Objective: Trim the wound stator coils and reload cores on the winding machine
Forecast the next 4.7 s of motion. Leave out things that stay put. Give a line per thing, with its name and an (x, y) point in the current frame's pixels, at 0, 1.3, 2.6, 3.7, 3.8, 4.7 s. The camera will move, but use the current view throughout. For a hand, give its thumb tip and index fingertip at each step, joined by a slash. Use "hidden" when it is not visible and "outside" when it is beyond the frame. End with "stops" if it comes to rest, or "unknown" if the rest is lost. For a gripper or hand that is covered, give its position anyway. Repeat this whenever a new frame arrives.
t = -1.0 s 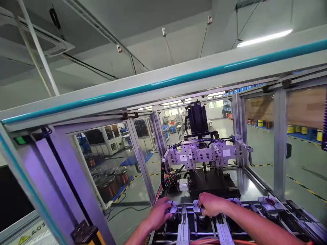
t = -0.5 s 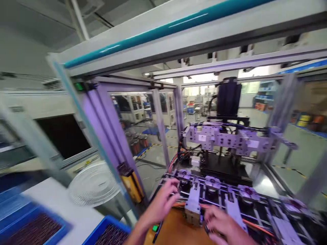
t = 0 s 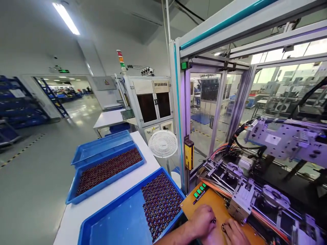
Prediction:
copper-wound stator: (213, 221) (227, 226) stops
copper-wound stator: hidden outside (220, 220) (222, 218) stops
black and silver stator core: hidden hidden hidden outside outside (237, 166)
left hand: (219, 227)/(216, 221) outside (227, 242)/(224, 217) outside outside (222, 222)/(220, 205)

